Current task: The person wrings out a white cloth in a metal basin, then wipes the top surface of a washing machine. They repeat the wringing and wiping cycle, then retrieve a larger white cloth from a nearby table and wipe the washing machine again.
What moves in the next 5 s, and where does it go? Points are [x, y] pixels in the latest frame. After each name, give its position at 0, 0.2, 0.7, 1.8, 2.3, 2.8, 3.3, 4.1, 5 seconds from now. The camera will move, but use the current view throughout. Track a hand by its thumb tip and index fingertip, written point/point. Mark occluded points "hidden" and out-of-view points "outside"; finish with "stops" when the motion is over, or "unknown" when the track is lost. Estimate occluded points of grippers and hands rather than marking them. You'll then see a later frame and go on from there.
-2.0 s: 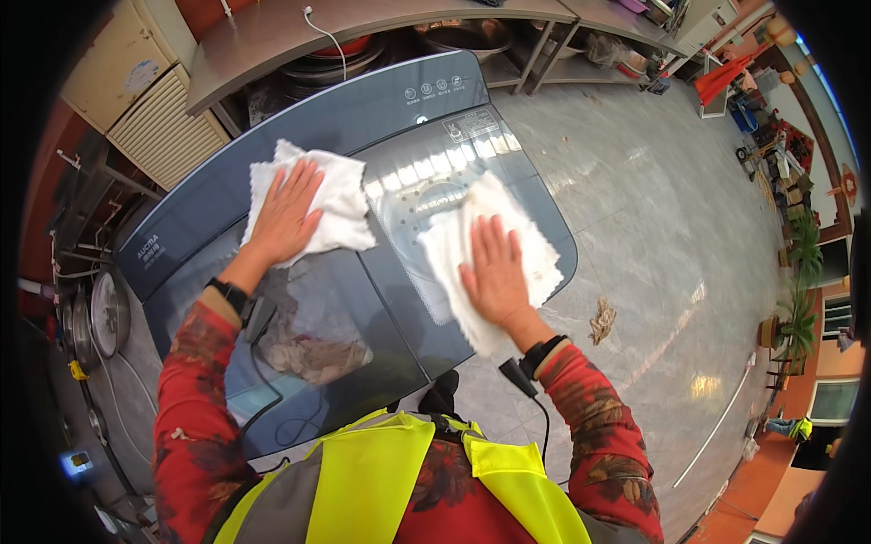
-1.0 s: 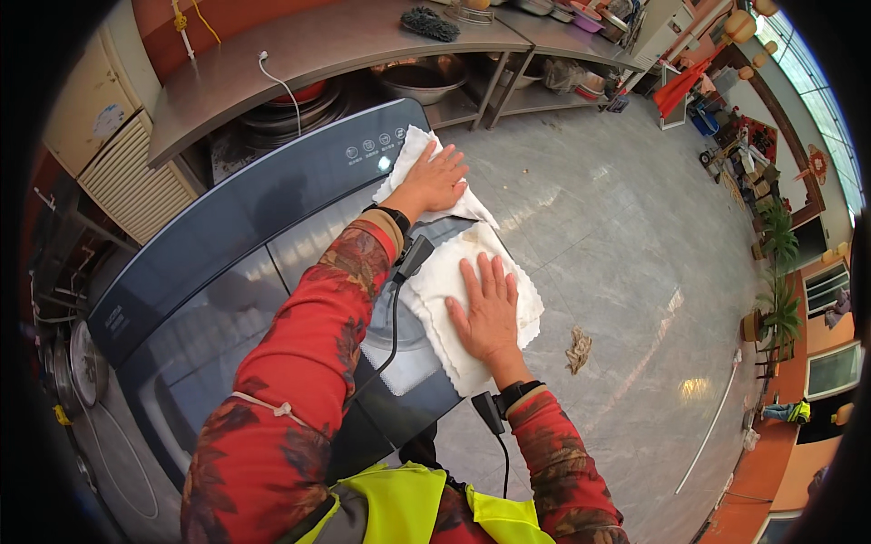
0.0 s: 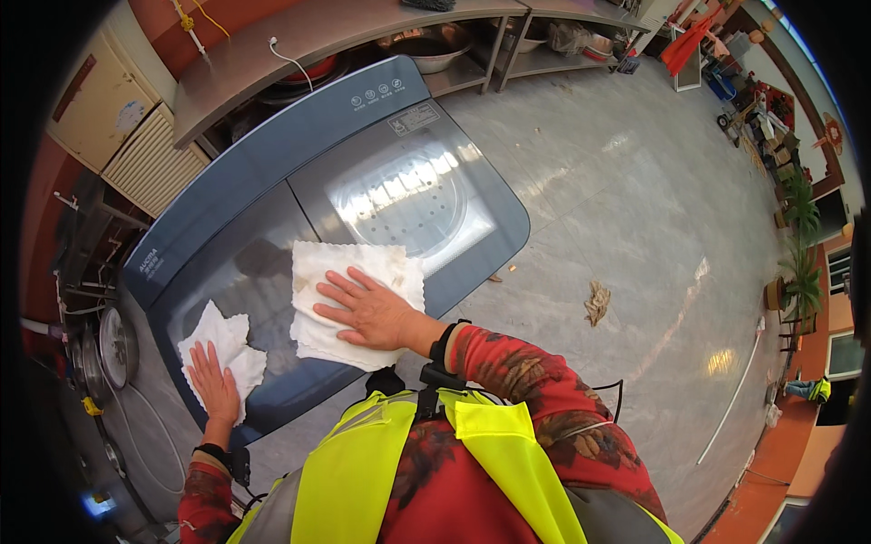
white cloth: [222, 359] [247, 357] [286, 330] [244, 320] [268, 363] [257, 345] [264, 365] [242, 230] [217, 307]
white cloth with faint stain: [357, 302] [411, 256] [434, 221] [414, 251] [421, 252] [424, 249] [404, 274] [478, 197] [399, 150]
left hand: [224, 372]/[207, 343] [252, 371]/[235, 339] [289, 347]/[277, 307] [205, 319]/[207, 305] [220, 377]/[223, 367] [187, 370]/[186, 352] [311, 363]/[286, 330] [272, 227]/[260, 198] [233, 286]/[208, 275]
right hand: [340, 338]/[318, 305] [397, 274]/[386, 237] [469, 195]/[487, 171] [429, 285]/[424, 275] [419, 243]/[416, 240] [413, 241]/[402, 229] [386, 291]/[363, 261] [463, 195]/[461, 162] [371, 154]/[370, 123]

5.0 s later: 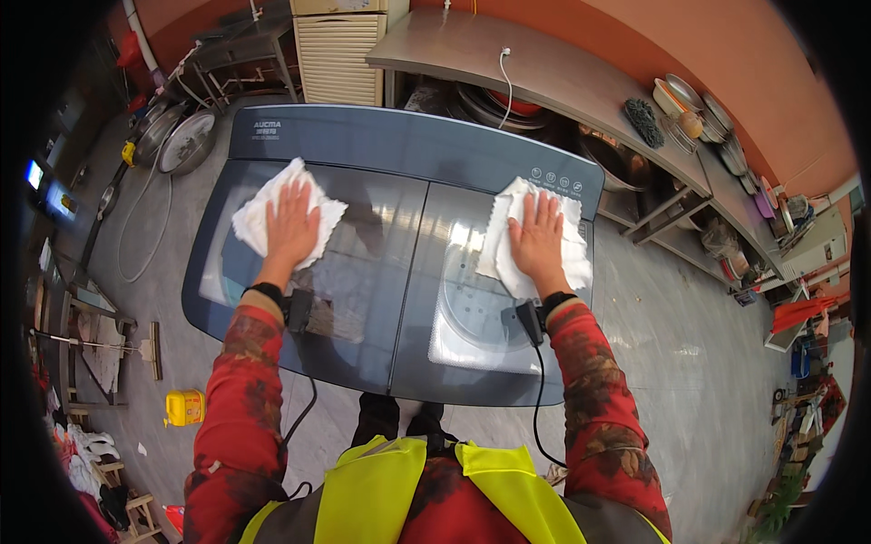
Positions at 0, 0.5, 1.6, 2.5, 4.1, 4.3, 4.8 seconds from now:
white cloth: [288, 215] [255, 253] [244, 240] [217, 270] [287, 320] [238, 300] [248, 182]
white cloth with faint stain: [535, 239] [369, 218] [541, 271] [258, 185] [391, 346] [312, 307] [303, 194]
left hand: [315, 213]/[305, 185] [279, 249]/[266, 221] [272, 236]/[260, 208] [232, 275]/[223, 242] [322, 363]/[328, 324] [265, 324]/[262, 286] [269, 185]/[269, 159]
right hand: [512, 222]/[532, 197] [337, 225]/[334, 192] [521, 258]/[540, 230] [228, 195]/[231, 169] [361, 367]/[359, 323] [278, 327]/[273, 288] [277, 190]/[281, 162]

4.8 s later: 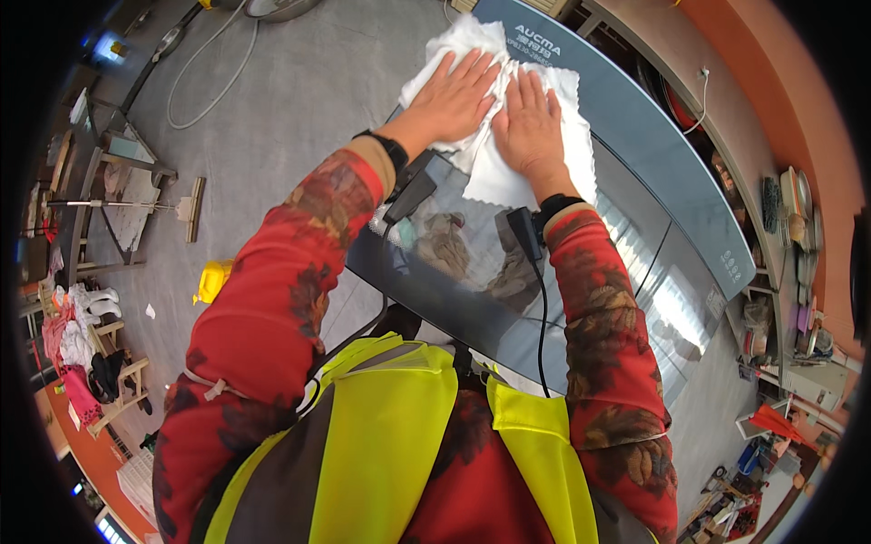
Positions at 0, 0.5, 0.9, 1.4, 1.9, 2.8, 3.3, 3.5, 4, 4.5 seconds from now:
white cloth: [453, 79] [463, 128] [377, 252] [386, 199] [465, 98] [459, 86] [489, 208] [549, 231] [478, 91] [561, 239]
white cloth with faint stain: [531, 136] [550, 197] [543, 329] [532, 319] [462, 268] [524, 273] [599, 351] stops
left hand: [485, 99]/[495, 66] [505, 162]/[514, 127] [407, 296]/[420, 258] [404, 220]/[430, 184] [476, 102]/[494, 76] [464, 81]/[485, 56] [500, 251]/[539, 232] [554, 267]/[589, 258] [492, 109]/[518, 88] [565, 281]/[597, 270]
right hand: [497, 112]/[511, 79] [519, 179]/[534, 145] [510, 337]/[517, 297] [498, 327]/[513, 285] [429, 285]/[420, 245] [503, 242]/[527, 209] [607, 332]/[634, 326] stops

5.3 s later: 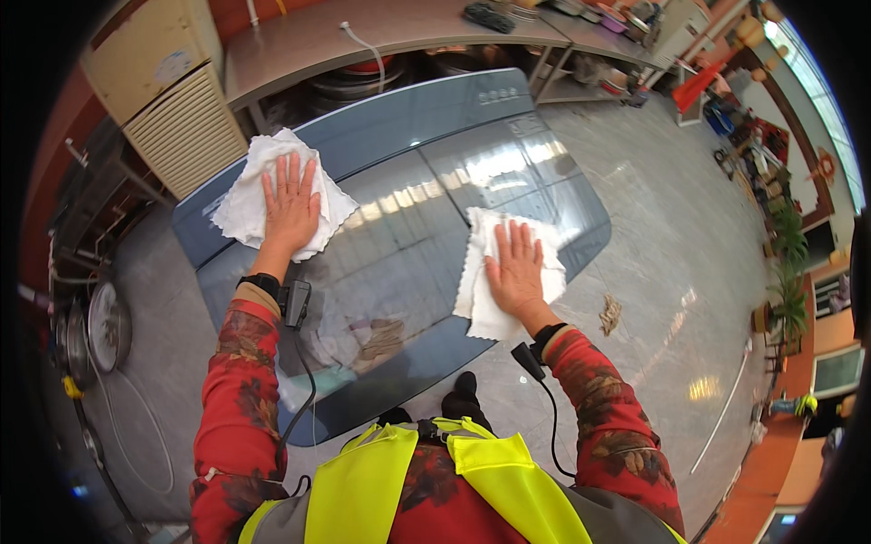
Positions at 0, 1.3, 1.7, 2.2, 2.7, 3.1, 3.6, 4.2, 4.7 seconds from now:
white cloth: [283, 194] [376, 315] [311, 377] [321, 364] [332, 363] [311, 401] [293, 393] [324, 383] [274, 377]
white cloth with faint stain: [509, 272] [444, 183] [514, 130] [440, 146] [276, 245] [285, 311] [542, 225] [435, 325] [341, 364]
left hand: [314, 193]/[312, 159] [393, 326]/[383, 286] [322, 373]/[298, 344] [350, 356]/[323, 323] [380, 363]/[364, 325] [368, 424]/[335, 376] [316, 393]/[294, 362] [371, 368]/[348, 338] [289, 383]/[262, 366]
right hand: [488, 260]/[501, 226] [412, 191]/[400, 163] [501, 121]/[506, 96] [414, 139]/[427, 105] [242, 285]/[227, 251] [262, 362]/[236, 332] [519, 213]/[531, 186] [406, 360]/[387, 322] [319, 399]/[291, 371]

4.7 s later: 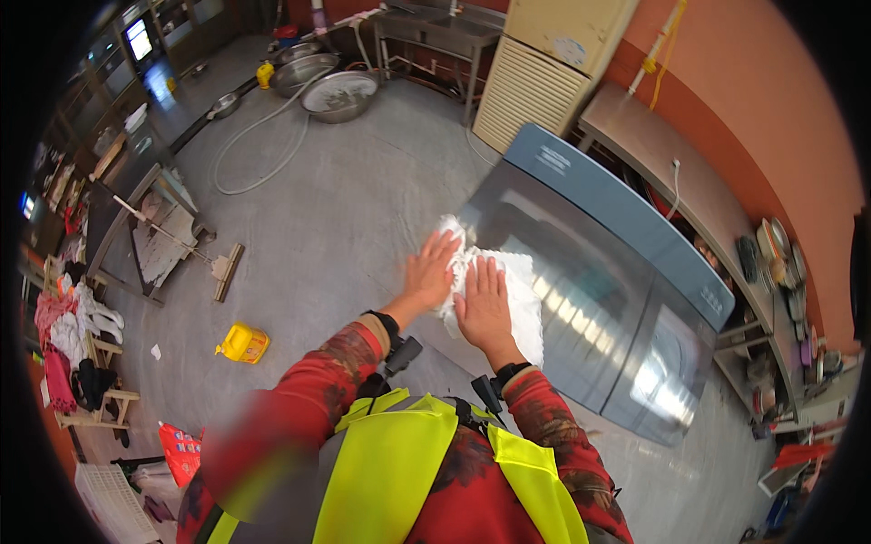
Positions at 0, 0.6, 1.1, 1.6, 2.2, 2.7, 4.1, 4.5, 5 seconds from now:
white cloth: [450, 254] [316, 248] [258, 216] [228, 162] [239, 88] [240, 68] [268, 37] [278, 46] [304, 67]
white cloth with faint stain: [498, 302] [528, 212] [555, 183] [317, 90] [277, 74] [269, 56] [272, 38] [282, 43] [307, 66]
left hand: [450, 269]/[456, 241] [310, 224]/[322, 229] [251, 200]/[257, 201] [221, 156]/[225, 156] [237, 84]/[239, 85] [237, 65]/[240, 66] [266, 37]/[271, 35] [269, 52]/[274, 50] [276, 82]/[279, 83]
right hand: [457, 296]/[472, 265] [522, 199]/[539, 185] [552, 165]/[563, 145] [322, 77]/[320, 78] [277, 69]/[278, 69] [267, 55]/[268, 54] [275, 35]/[275, 36] [282, 42]/[284, 42] [308, 65]/[310, 65]

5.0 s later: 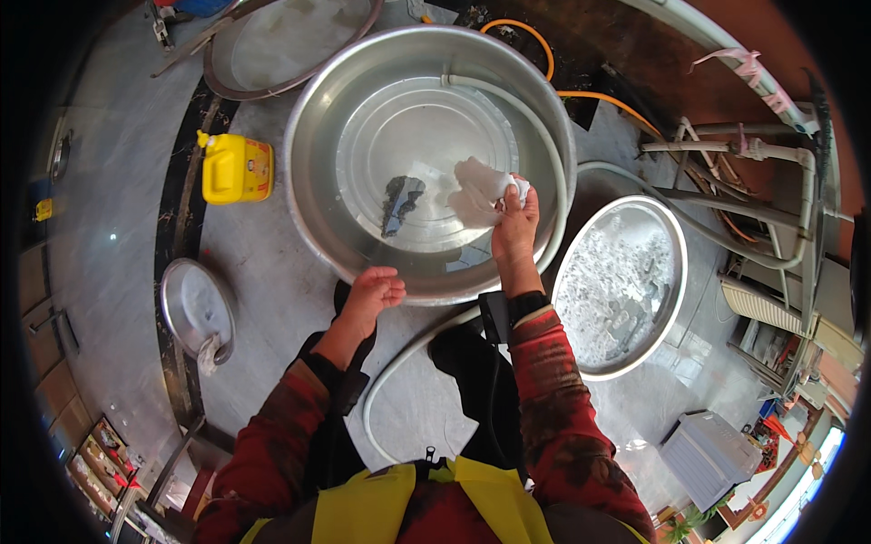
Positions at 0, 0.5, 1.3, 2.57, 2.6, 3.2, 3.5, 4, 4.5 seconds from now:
white cloth: [483, 190] [478, 192] [440, 183] [419, 195] [415, 194] [428, 193] [453, 205] [443, 207] [424, 192]
white cloth with faint stain: [504, 190] [478, 192] [442, 181] [422, 192] [416, 192] [430, 194] [456, 206] [447, 204] [429, 191]
left hand: [389, 282]/[394, 272] [419, 232]/[422, 227] [432, 178]/[440, 178] [417, 182]/[430, 185] [414, 186]/[428, 185] [422, 178]/[436, 182] [446, 216]/[433, 184] [423, 186]/[425, 196] [421, 176]/[434, 178]
right hand: [510, 187]/[508, 177] [464, 213]/[465, 203] [432, 180]/[443, 176] [413, 198]/[419, 195] [405, 201]/[415, 195] [422, 193]/[434, 191] [464, 197]/[477, 191] [444, 200]/[443, 196] [421, 187]/[433, 192]

